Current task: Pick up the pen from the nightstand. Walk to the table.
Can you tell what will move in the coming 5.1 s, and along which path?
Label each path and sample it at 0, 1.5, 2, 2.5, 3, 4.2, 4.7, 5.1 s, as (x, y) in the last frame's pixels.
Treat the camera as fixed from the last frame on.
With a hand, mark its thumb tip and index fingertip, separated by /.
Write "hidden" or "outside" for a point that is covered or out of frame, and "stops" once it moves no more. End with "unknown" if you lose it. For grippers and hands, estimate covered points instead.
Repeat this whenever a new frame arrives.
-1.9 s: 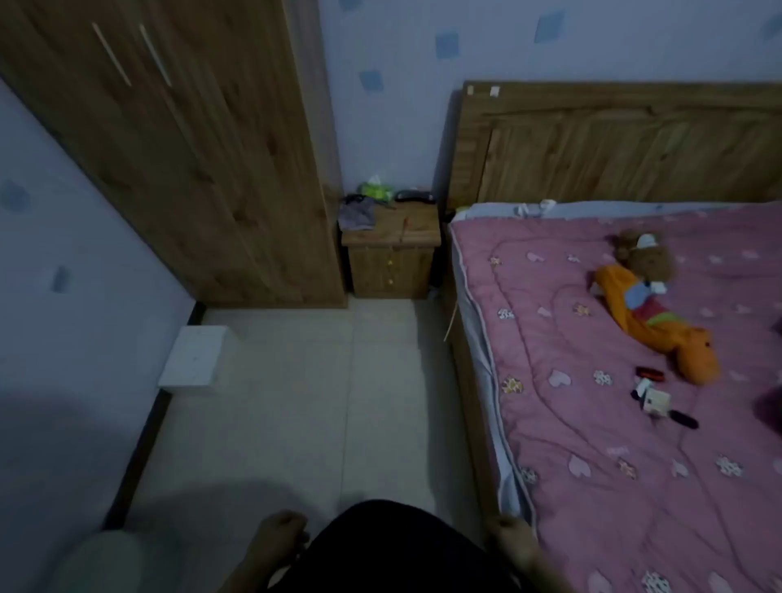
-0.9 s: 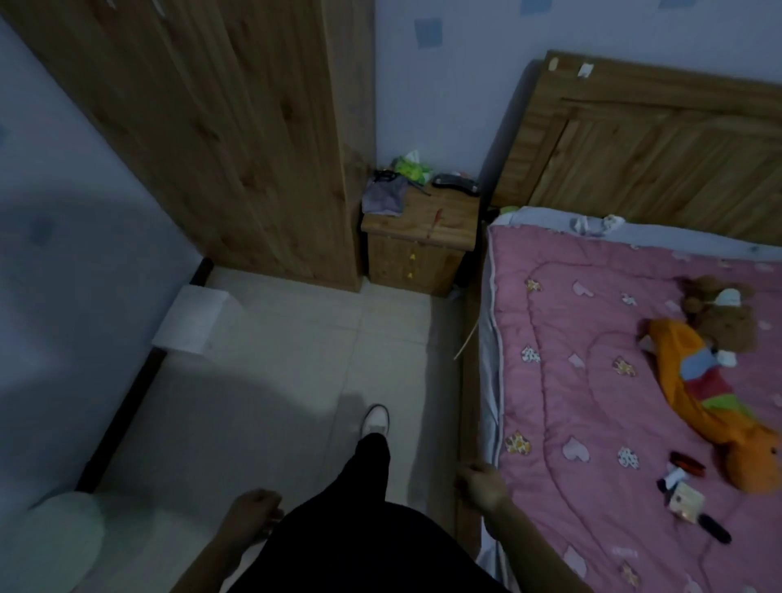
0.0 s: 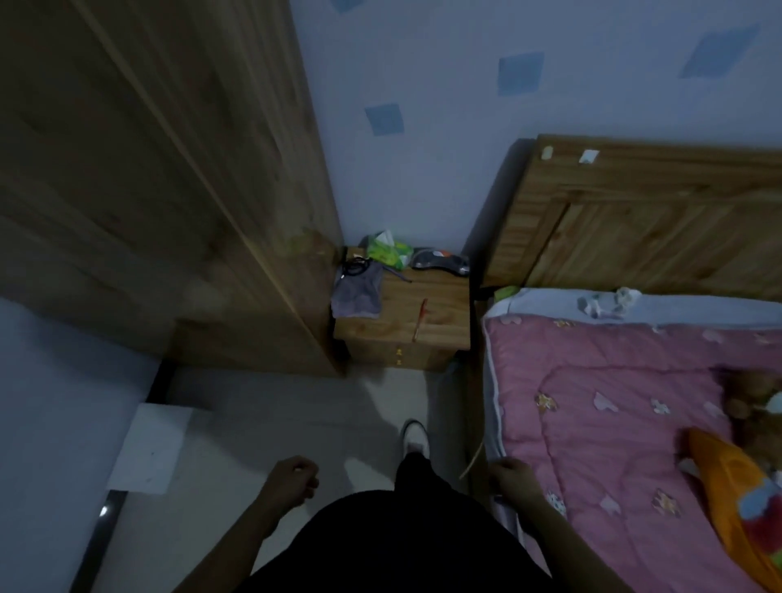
red pen: (420, 318) (424, 310) (456, 342) (499, 450) outside outside outside hidden
left hand: (313, 470)/(318, 479) (374, 335)/(377, 339) (381, 333)/(383, 340) (362, 370)/(360, 378) (407, 467)/(398, 475) outside unknown
right hand: (491, 473)/(487, 480) (414, 316)/(415, 311) (448, 341)/(445, 354) (486, 443)/(475, 457) outside outside outside unknown

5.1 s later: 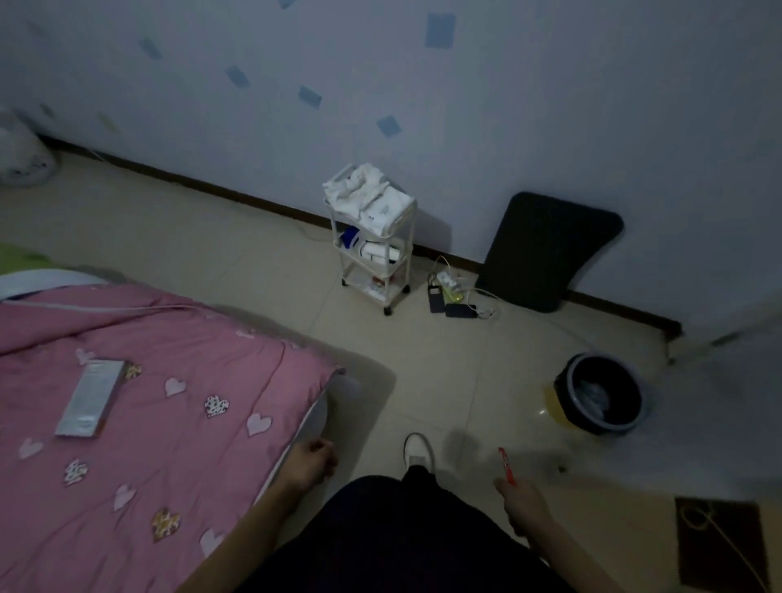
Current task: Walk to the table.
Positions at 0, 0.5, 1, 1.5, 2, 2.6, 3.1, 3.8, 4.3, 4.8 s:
red pen: (507, 468) (415, 289) (369, 202) (299, 158) (185, 122) (118, 88) (24, 74) outside outside outside
left hand: (329, 450)/(334, 463) (304, 400)/(313, 402) (262, 262)/(268, 258) (209, 226)/(214, 221) (142, 204)/(145, 196) (30, 148)/(30, 138) outside outside outside outside
right hand: (499, 486)/(507, 501) (412, 301)/(416, 309) (363, 204)/(377, 211) (305, 167)/(307, 170) (186, 126)/(195, 135) (119, 94)/(122, 99) (26, 78)/(25, 83) outside outside outside

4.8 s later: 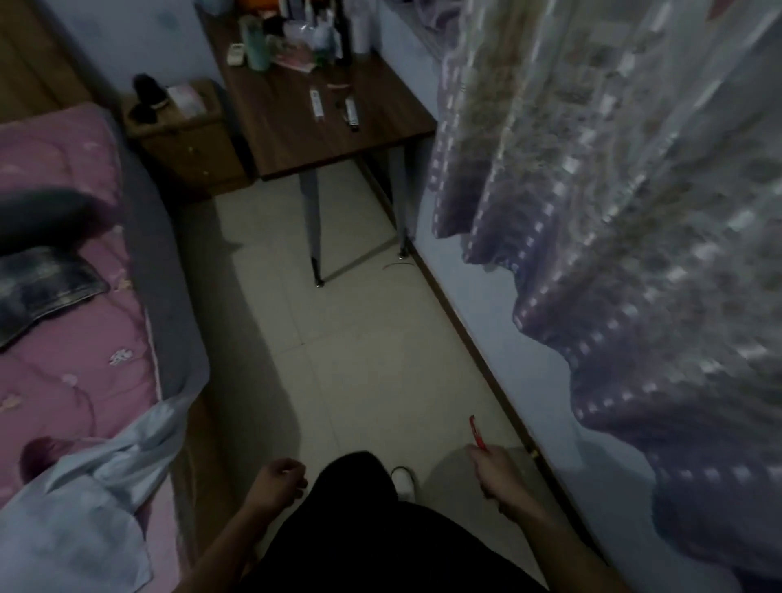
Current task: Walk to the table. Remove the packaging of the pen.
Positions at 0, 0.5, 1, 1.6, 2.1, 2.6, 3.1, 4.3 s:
red pen: (478, 435) (445, 301) (439, 227) (374, 134) (333, 98) (312, 98) (286, 98) (271, 110)
left hand: (300, 473)/(304, 481) (311, 361)/(317, 366) (312, 224)/(316, 227) (296, 171)/(302, 174) (316, 99)/(317, 106) (301, 100)/(303, 107) (290, 89)/(291, 93) (277, 106)/(275, 123)
right hand: (471, 451)/(472, 467) (439, 312)/(440, 323) (437, 231)/(436, 227) (372, 140)/(373, 151) (324, 99)/(324, 107) (314, 88)/(315, 94) (286, 95)/(290, 98) (308, 109)/(308, 108)

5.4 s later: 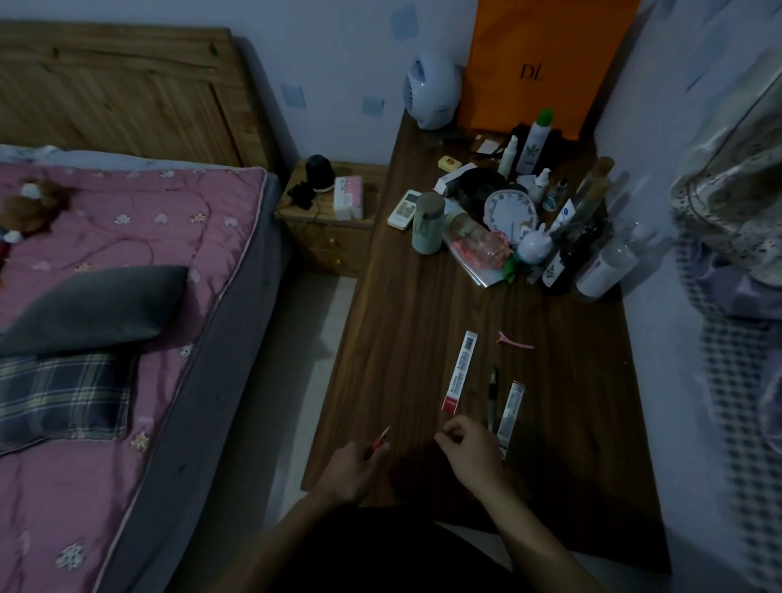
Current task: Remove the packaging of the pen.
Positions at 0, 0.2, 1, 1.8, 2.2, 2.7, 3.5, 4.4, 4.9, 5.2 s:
red pen: (375, 445) (389, 436) (390, 429) (396, 424) (396, 425) (392, 431) (386, 439) (370, 425) (371, 417) (379, 415)
small metal pen tip cone: hidden hidden hidden hidden hidden hidden (413, 414) hidden hidden (430, 419)
left hand: (389, 444)/(369, 475) (401, 436)/(379, 467) (405, 425)/(400, 448) (407, 424)/(401, 445) (409, 422)/(397, 450) (406, 428)/(390, 457) (399, 438)/(378, 467) (384, 424)/(373, 451) (385, 416)/(370, 446) (390, 413)/(379, 441)
right hand: (434, 435)/(437, 432) (406, 424)/(404, 423) (398, 416)/(397, 415) (399, 415)/(402, 415) (401, 415)/(398, 406) (399, 424)/(395, 416) (407, 424)/(398, 417) (427, 436)/(424, 434) (422, 434)/(422, 428) (406, 400)/(404, 400)

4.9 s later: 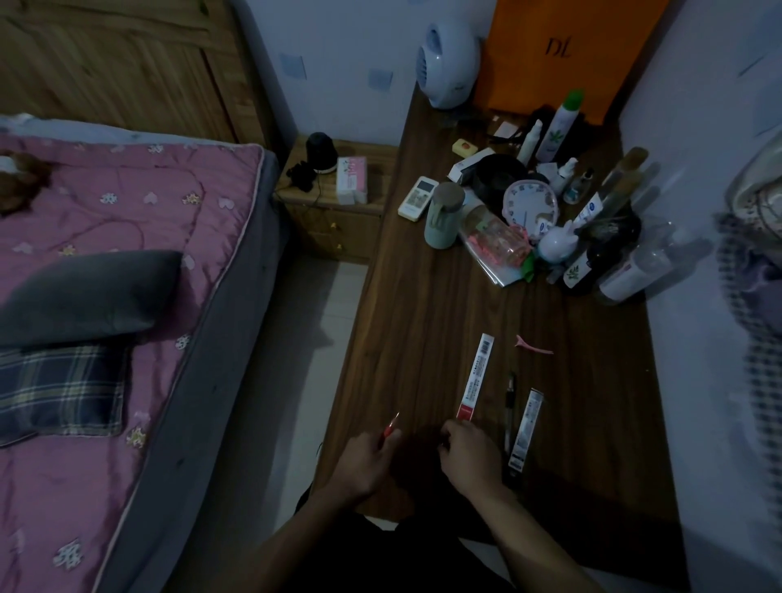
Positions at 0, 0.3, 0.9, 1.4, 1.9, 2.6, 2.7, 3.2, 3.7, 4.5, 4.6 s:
red pen: (386, 432) (397, 432) (416, 443) (417, 458) (412, 465) (397, 437) (398, 434) (406, 438) (399, 435) (404, 469) (403, 472)
thin used pen refill: hidden hidden hidden (437, 418) (468, 425) (483, 432) (480, 432) (477, 440) (477, 439) (480, 480) (480, 480)
left hand: (401, 430)/(387, 465) (408, 430)/(398, 461) (429, 440)/(421, 468) (429, 452)/(418, 480) (426, 462)/(412, 494) (400, 434)/(408, 450) (403, 431)/(407, 450) (411, 445)/(407, 432) (406, 441)/(390, 434) (419, 435)/(401, 428) (418, 428)/(403, 428)
right hand: (437, 444)/(436, 438) (425, 414)/(423, 416) (424, 424)/(419, 425) (444, 416)/(430, 414) (497, 388)/(478, 388) (479, 440)/(481, 429) (476, 446)/(478, 437) (475, 448)/(479, 451) (474, 447)/(479, 450) (463, 388)/(477, 398) (462, 389)/(475, 393)

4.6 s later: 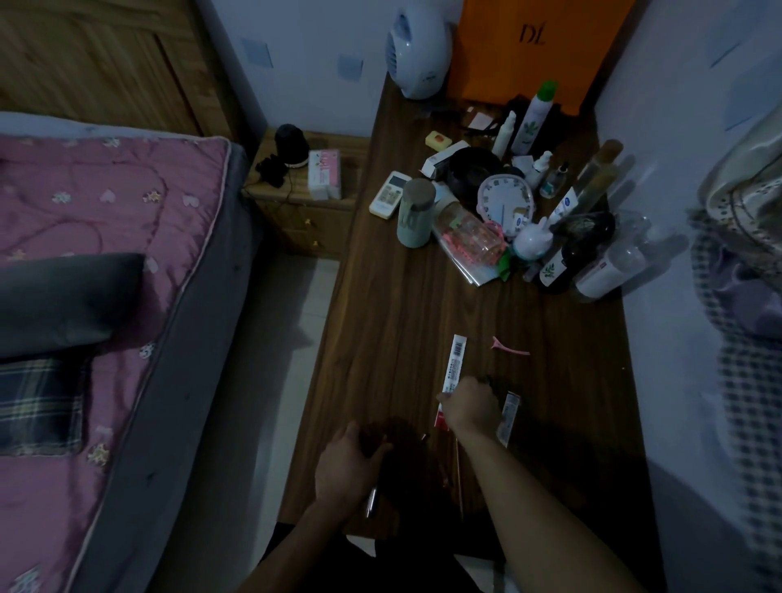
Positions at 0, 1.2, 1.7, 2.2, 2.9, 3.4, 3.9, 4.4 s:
red and white refill packet: (451, 379) (404, 501) (406, 516) (406, 524) (422, 448) (402, 468) (385, 459) (382, 432)
left hand: (390, 441)/(374, 440) (423, 437)/(440, 449) (433, 476)/(433, 485) (431, 496)/(428, 499) (370, 440)/(352, 392) (406, 416)/(433, 429) (334, 388)/(399, 405) (340, 367)/(390, 361)
right hand: (437, 395)/(450, 398) (419, 450)/(436, 416) (445, 438)/(442, 432) (450, 472)/(443, 475) (468, 458)/(461, 451) (444, 462)/(421, 464) (436, 477)/(439, 458) (446, 464)/(441, 454)

